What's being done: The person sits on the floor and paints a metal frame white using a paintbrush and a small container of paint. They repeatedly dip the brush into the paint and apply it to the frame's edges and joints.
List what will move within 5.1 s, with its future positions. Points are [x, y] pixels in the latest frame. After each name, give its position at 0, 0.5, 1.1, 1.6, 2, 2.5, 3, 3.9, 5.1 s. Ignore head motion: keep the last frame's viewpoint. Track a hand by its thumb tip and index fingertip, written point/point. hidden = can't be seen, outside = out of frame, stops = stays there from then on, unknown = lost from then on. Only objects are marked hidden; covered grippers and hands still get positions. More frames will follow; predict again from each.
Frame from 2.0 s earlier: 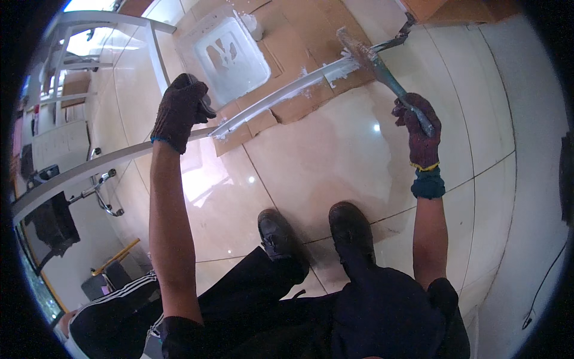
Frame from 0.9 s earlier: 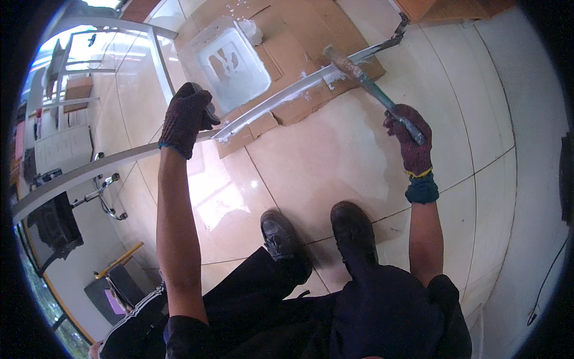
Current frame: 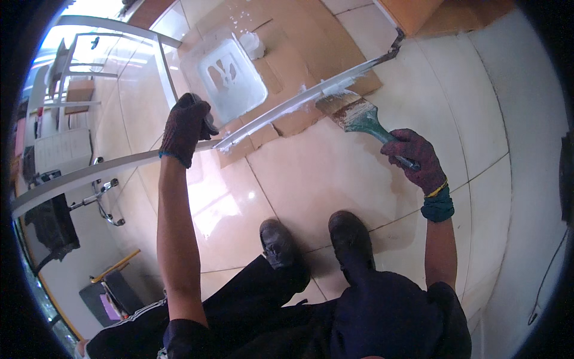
wide paintbrush with green handle: [366, 121] [378, 100] [377, 88] [377, 67] [367, 66] [324, 86] [316, 79] [350, 81] [363, 113]
clear plastic paint container: [228, 79] [234, 67] [243, 70] [257, 75] [263, 72] [263, 58] [263, 51] [255, 61] [240, 78]
left hand: [207, 104]/[207, 108] [218, 94]/[217, 95] [229, 94]/[229, 94] [238, 97]/[236, 98] [239, 93]/[235, 94] [239, 82]/[233, 88] [238, 78]/[232, 82] [238, 81]/[235, 86] [227, 102]/[227, 105]
right hand: [393, 160]/[386, 148] [402, 131]/[395, 121] [411, 122]/[411, 107] [430, 104]/[428, 89] [423, 105]/[418, 84] [374, 119]/[367, 96] [362, 101]/[355, 83] [399, 108]/[393, 92] [394, 151]/[381, 139]

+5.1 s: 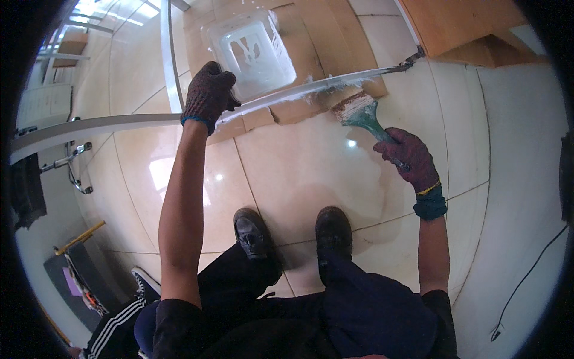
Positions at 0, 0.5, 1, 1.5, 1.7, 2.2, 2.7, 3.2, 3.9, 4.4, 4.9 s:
wide paintbrush with green handle: [365, 117] [365, 116] [381, 108] [374, 110] [385, 105] [391, 106] [385, 106] [352, 135] [358, 115] [364, 115] [352, 118]
clear plastic paint container: [251, 55] [252, 56] [254, 56] [254, 58] [252, 58] [253, 58] [251, 59] [249, 66] [244, 95] [235, 103] [238, 103]
left hand: [232, 76]/[230, 80] [231, 76]/[228, 80] [233, 76]/[231, 81] [234, 77]/[231, 83] [233, 78]/[228, 84] [233, 78]/[227, 84] [230, 79]/[224, 84] [224, 77]/[221, 82] [206, 86]/[204, 91] stops
right hand: [388, 158]/[378, 145] [392, 153]/[381, 144] [405, 147]/[395, 137] [405, 152]/[393, 140] [408, 150]/[398, 135] [410, 150]/[401, 136] [408, 150]/[397, 137] [378, 177]/[367, 168] [391, 155]/[377, 145] [389, 160]/[378, 148] [385, 160]/[369, 150]

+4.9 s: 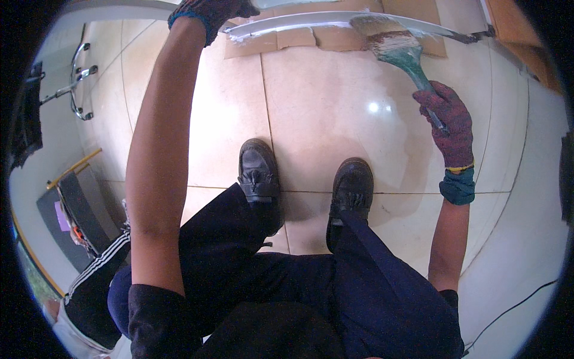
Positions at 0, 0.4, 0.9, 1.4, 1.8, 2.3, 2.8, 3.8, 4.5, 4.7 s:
wide paintbrush with green handle: [404, 56] [395, 61] [442, 67] [431, 60] [421, 50] [350, 54] [359, 50] [339, 50] [301, 48] [313, 44]
clear plastic paint container: [285, 3] [284, 1] outside outside outside outside outside outside outside outside
right hand: [430, 110]/[417, 93] [421, 119]/[410, 101] [470, 114]/[468, 105] [447, 107]/[431, 107] [423, 113]/[416, 106] [386, 94]/[377, 56] [391, 91]/[386, 54] [377, 90]/[369, 52] [337, 81]/[329, 46] [343, 78]/[338, 43]

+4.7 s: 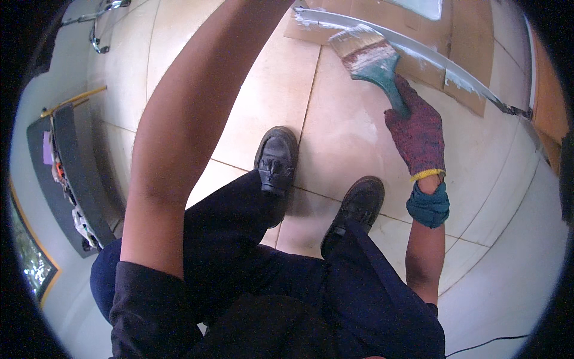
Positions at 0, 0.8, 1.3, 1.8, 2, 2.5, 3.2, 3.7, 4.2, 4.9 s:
wide paintbrush with green handle: [376, 68] [346, 54] [331, 65] [410, 91] [387, 74] [386, 75] [387, 75] [403, 76] [423, 94] [440, 97]
clear plastic paint container: [414, 7] [404, 0] [405, 2] [433, 20] [445, 29] [441, 27] [437, 24] [437, 25] [429, 22] [418, 18]
right hand: [389, 113]/[398, 78] [368, 101]/[373, 66] [357, 107]/[360, 72] [414, 133]/[426, 105] [402, 122]/[411, 92] [402, 120]/[410, 92] [405, 118]/[410, 96] [420, 124]/[423, 97] [438, 143]/[445, 116] [448, 143]/[455, 121]

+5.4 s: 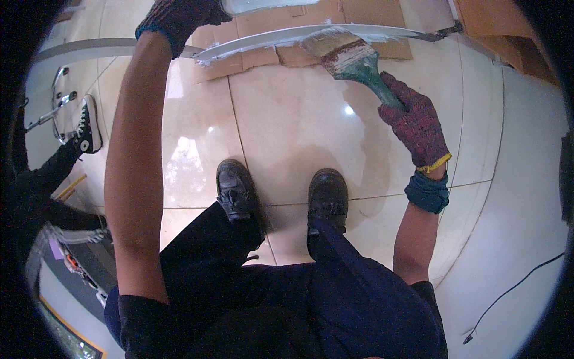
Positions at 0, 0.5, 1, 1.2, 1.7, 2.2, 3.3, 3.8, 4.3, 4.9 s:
wide paintbrush with green handle: [357, 66] [345, 65] [336, 66] [363, 63] [396, 76] [422, 72] [418, 70] [413, 68] [416, 65] [423, 69]
clear plastic paint container: [271, 4] [272, 3] [276, 1] outside outside outside outside outside outside outside
right hand: [390, 112]/[392, 80] [375, 114]/[379, 80] [369, 115]/[372, 79] [382, 109]/[388, 80] [414, 121]/[418, 92] [434, 115]/[438, 89] [431, 111]/[436, 84] [432, 111]/[434, 81] [434, 110]/[438, 83] [434, 117]/[440, 89]

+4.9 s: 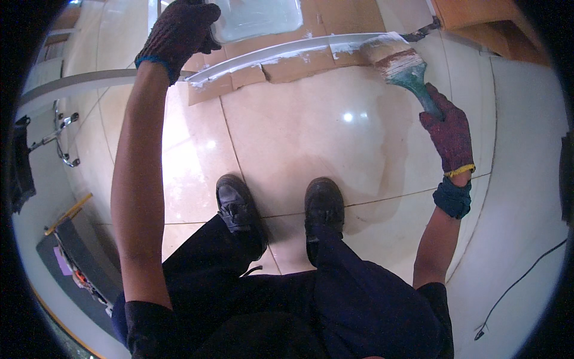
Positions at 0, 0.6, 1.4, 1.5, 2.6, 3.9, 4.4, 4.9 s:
wide paintbrush with green handle: [406, 72] [396, 78] [388, 73] [384, 75] [348, 70] outside outside outside
clear plastic paint container: [256, 17] [256, 17] [237, 8] [235, 7] outside outside outside outside
left hand: [211, 19]/[210, 16] [216, 12]/[213, 16] [206, 12]/[200, 20] [205, 13]/[199, 21] [201, 21]/[196, 28] outside [230, 7]/[229, 9] outside
right hand: [421, 118]/[426, 90] [418, 119]/[421, 89] [401, 116]/[406, 87] [399, 117]/[404, 87] [370, 110]/[375, 82] [411, 45]/[418, 48] [398, 47]/[402, 30] [408, 28]/[413, 12]

